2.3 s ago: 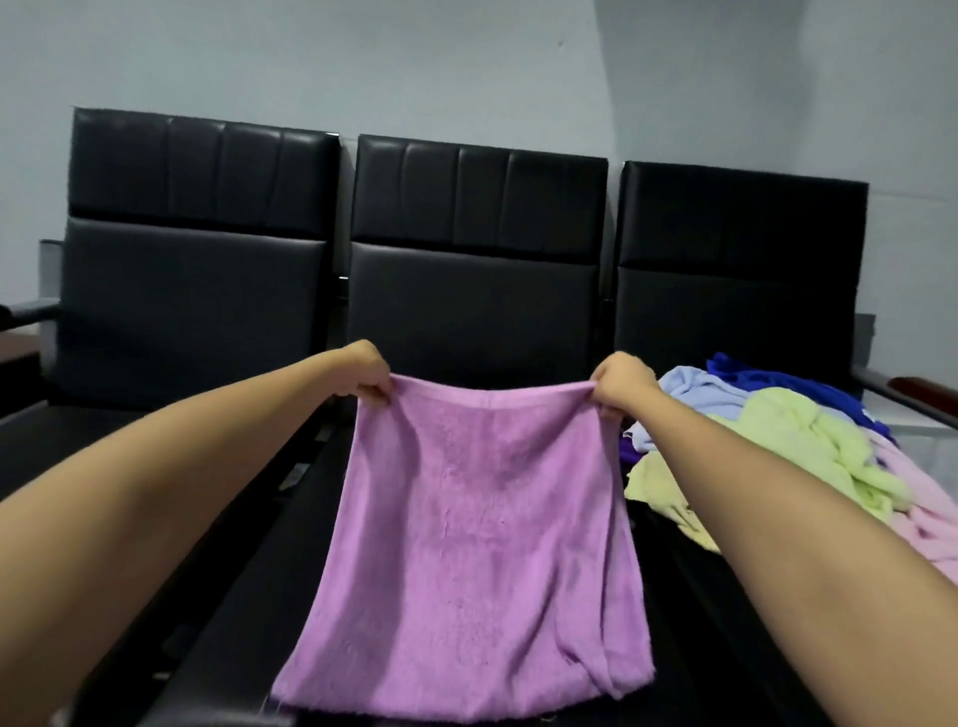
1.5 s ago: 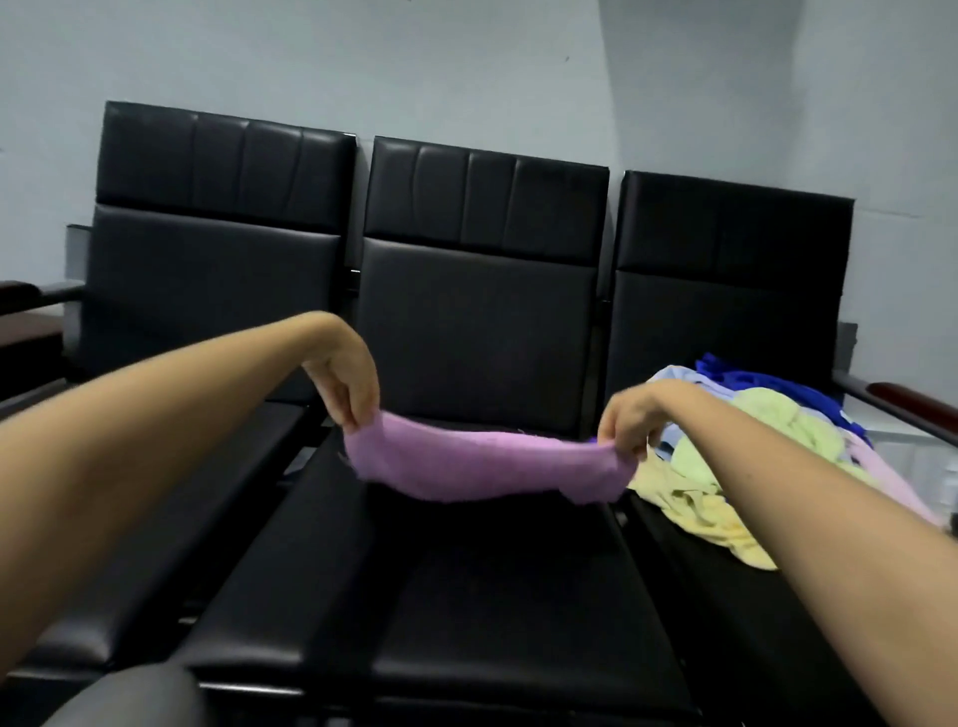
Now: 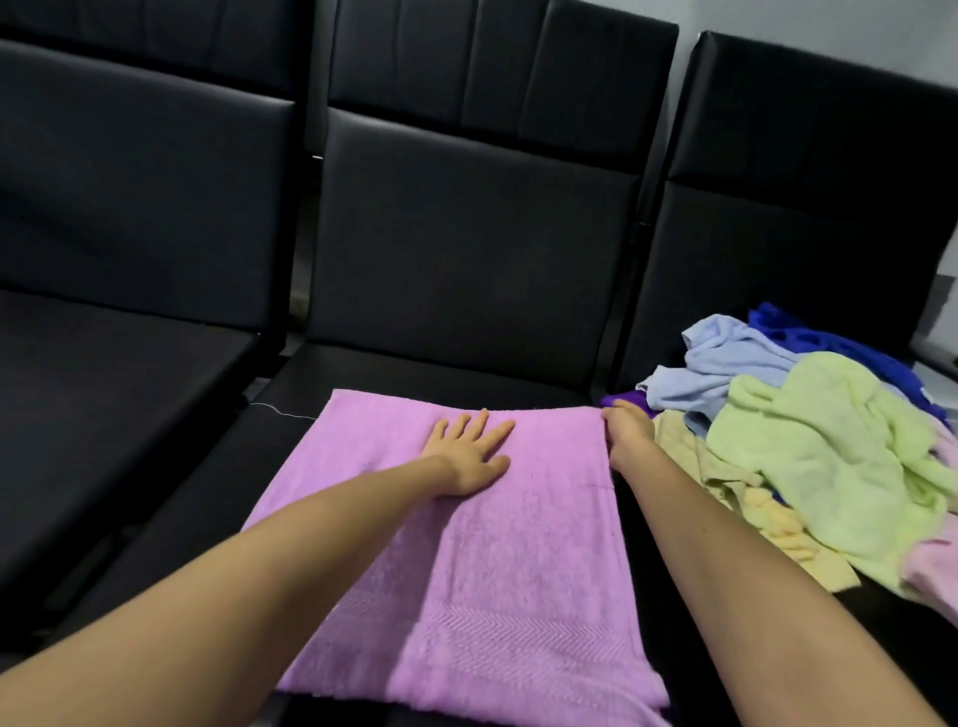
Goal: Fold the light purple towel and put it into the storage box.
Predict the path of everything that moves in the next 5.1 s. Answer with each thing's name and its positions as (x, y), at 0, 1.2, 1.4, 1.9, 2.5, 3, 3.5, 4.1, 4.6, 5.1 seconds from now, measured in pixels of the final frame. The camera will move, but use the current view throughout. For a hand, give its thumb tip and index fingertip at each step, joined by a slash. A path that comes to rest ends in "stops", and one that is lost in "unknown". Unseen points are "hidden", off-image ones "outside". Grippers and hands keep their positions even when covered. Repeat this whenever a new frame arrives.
light purple towel: (479, 547) (459, 488) (462, 486) (460, 474) (465, 471) (452, 476) (450, 467) (459, 437) (454, 420) (447, 449)
left hand: (505, 454)/(508, 418) (341, 638)/(359, 593) (363, 581)/(367, 554) (354, 461)/(350, 462) (449, 423)/(462, 400) (449, 456)/(421, 430) (398, 460)/(390, 464) (421, 377)/(418, 374) (401, 440)/(398, 438) (380, 443)/(354, 464)
right hand: (598, 420)/(599, 407) (524, 660)/(529, 645) (543, 635)/(556, 621) (572, 480)/(595, 492) (548, 414)/(562, 382) (507, 463)/(520, 449) (506, 482)/(525, 471) (521, 399)/(518, 394) (501, 464)/(513, 479) (514, 485)/(529, 504)

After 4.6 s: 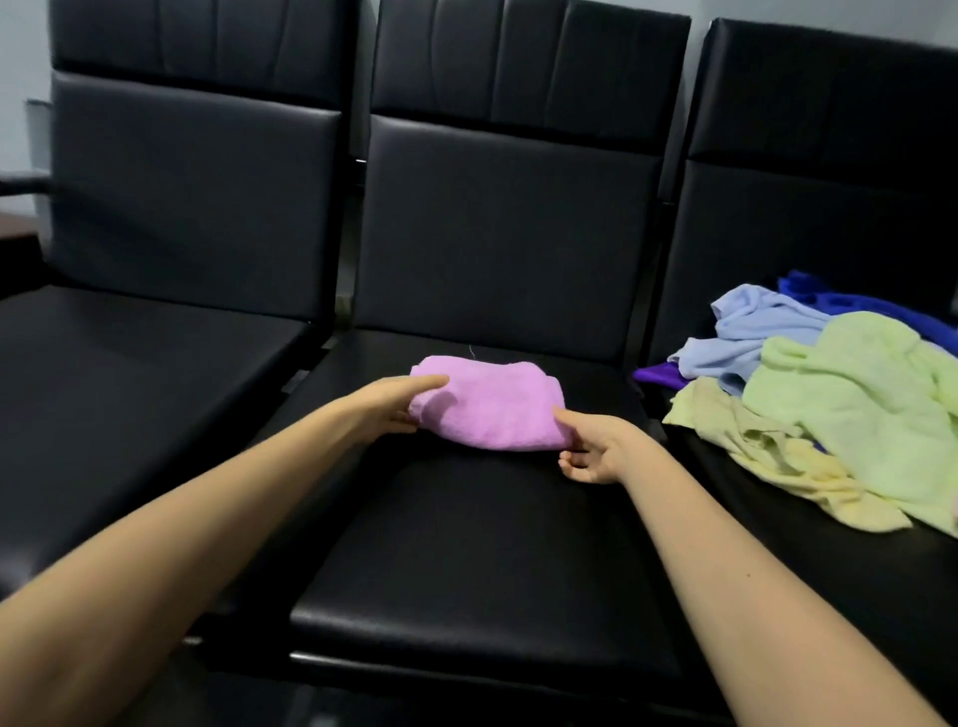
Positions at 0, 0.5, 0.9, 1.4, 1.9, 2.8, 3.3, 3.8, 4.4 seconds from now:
light purple towel: (489, 403) (484, 430) (481, 426) (494, 430) (494, 437) (834, 576) outside outside outside
left hand: (447, 397)/(444, 398) (428, 400)/(406, 416) (450, 381)/(451, 381) (459, 396)/(446, 396) (480, 410)/(467, 414) (950, 602)/outside outside outside (899, 463)/(909, 462)
right hand: (541, 418)/(553, 433) (555, 435)/(570, 453) (529, 404)/(539, 407) (545, 412)/(556, 410) (528, 419)/(548, 421) outside outside outside outside/(953, 508)

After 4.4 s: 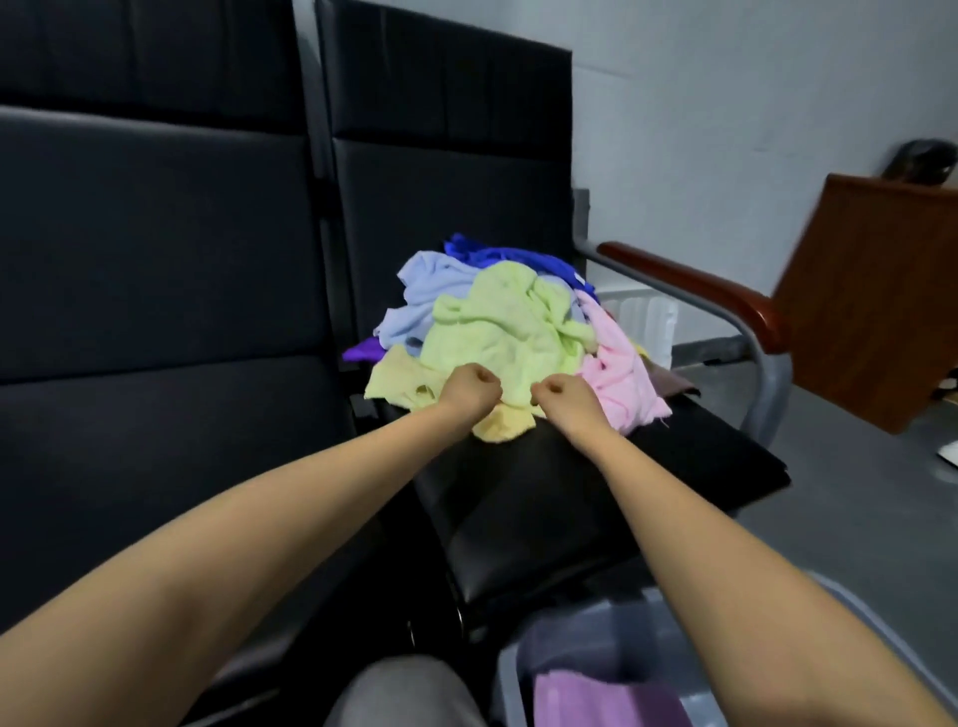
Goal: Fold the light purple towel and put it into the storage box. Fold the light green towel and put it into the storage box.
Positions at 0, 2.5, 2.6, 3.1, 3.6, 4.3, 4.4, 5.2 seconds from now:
light green towel: (506, 330) (224, 313) (177, 393) (148, 415) (82, 437) (47, 452) (69, 449) (80, 470)
left hand: (494, 386)/(500, 383) (131, 276)/(81, 269) (113, 320)/(65, 298) (52, 409)/(72, 393) (81, 372)/(84, 383) outside/(28, 392) outside/(4, 399) (77, 470)/(65, 459)
right hand: (533, 389)/(531, 408) (273, 287)/(276, 285) (237, 331)/(233, 336) (242, 374)/(239, 364) (72, 453)/(84, 435) (54, 437)/(20, 387) (66, 439)/(47, 433) (125, 478)/(108, 463)

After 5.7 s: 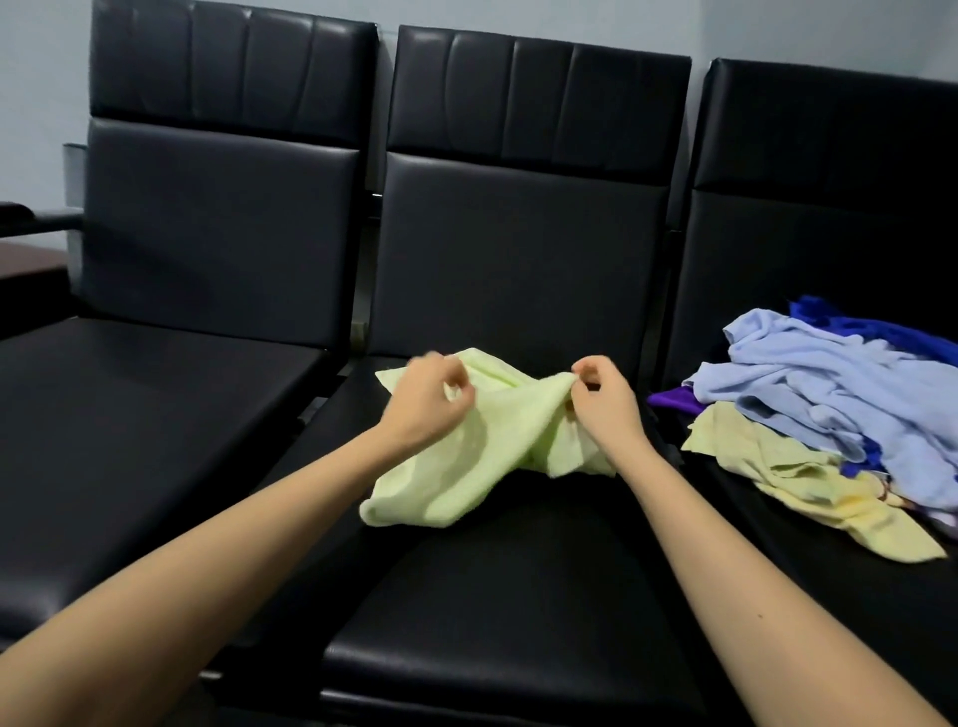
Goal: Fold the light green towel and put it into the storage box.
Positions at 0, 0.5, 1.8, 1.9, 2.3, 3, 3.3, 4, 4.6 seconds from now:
light green towel: (491, 432) (487, 413) (505, 408) (523, 404) (515, 429) (484, 450) (486, 445) (448, 448) (467, 498)
left hand: (483, 408)/(470, 409) (471, 342)/(484, 349) (462, 427)/(486, 408) (450, 375)/(473, 370) (512, 434)/(512, 377) (469, 489)/(461, 494) (452, 401)/(456, 402) (405, 366)/(397, 362) (415, 403)/(418, 406)
right hand: (575, 384)/(569, 367) (561, 447)/(558, 406) (577, 369)/(578, 372) (604, 354)/(609, 358) (521, 374)/(533, 401) (586, 447)/(568, 451) (569, 429)/(569, 417) (472, 360)/(471, 360) (506, 418)/(511, 418)

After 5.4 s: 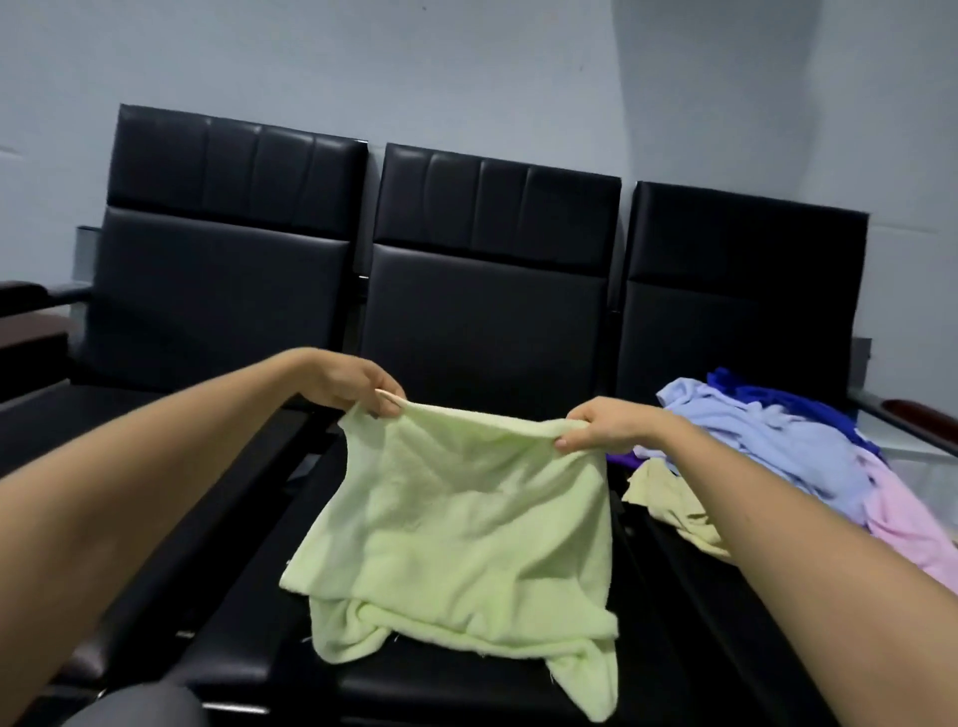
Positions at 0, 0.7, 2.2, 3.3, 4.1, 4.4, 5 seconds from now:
light green towel: (472, 532) (485, 475) (471, 496) (474, 393) (461, 511) (437, 493) (459, 539)
left hand: (402, 416)/(401, 424) (405, 390)/(385, 396) (357, 418)/(358, 419) (366, 342)/(365, 342) (419, 459)/(429, 443) (466, 497)/(456, 475) (442, 506)/(437, 505)
right hand: (556, 440)/(575, 450) (574, 411)/(610, 422) (607, 465)/(611, 455) (603, 377)/(599, 370) (555, 482)/(565, 458) (537, 504)/(528, 481) (534, 520)/(530, 517)

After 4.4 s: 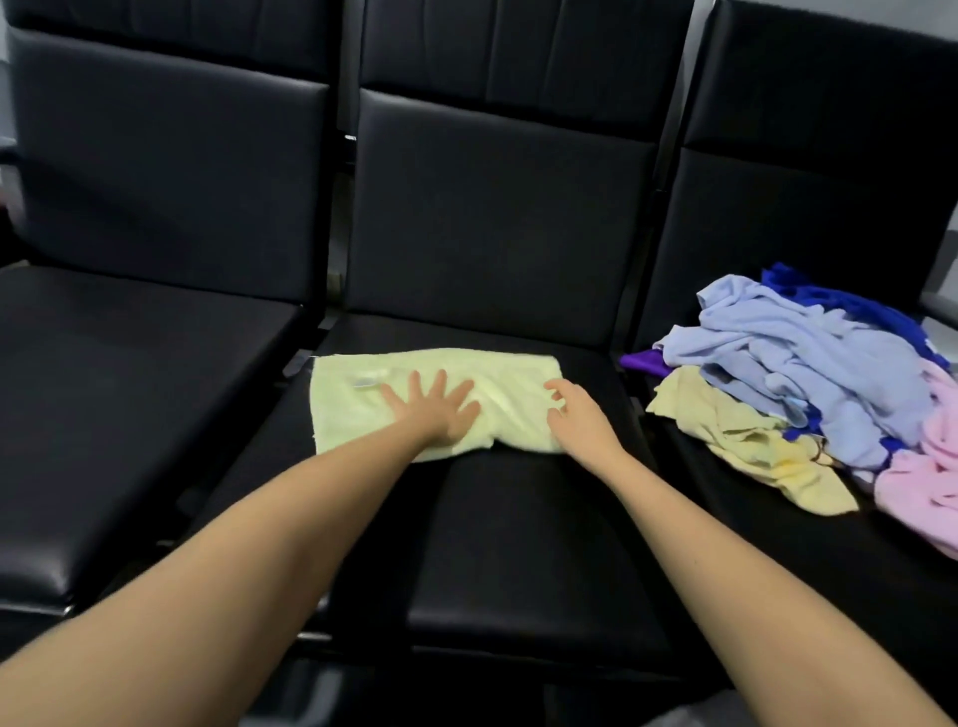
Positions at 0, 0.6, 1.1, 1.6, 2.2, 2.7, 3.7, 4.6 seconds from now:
light green towel: (442, 399) (466, 446) (458, 446) (474, 406) (472, 402) (475, 412) (761, 506) outside
left hand: (475, 403)/(464, 379) (447, 413)/(442, 413) (415, 402)/(394, 391) (433, 329)/(418, 320) (428, 417)/(409, 406) (446, 412)/(422, 407) (763, 485)/(738, 479) outside
right hand: (554, 414)/(545, 388) (550, 430)/(545, 426) (525, 436)/(536, 437) (547, 341)/(551, 336) (542, 437)/(541, 436) (511, 403)/(530, 415) (845, 508)/(840, 493) outside

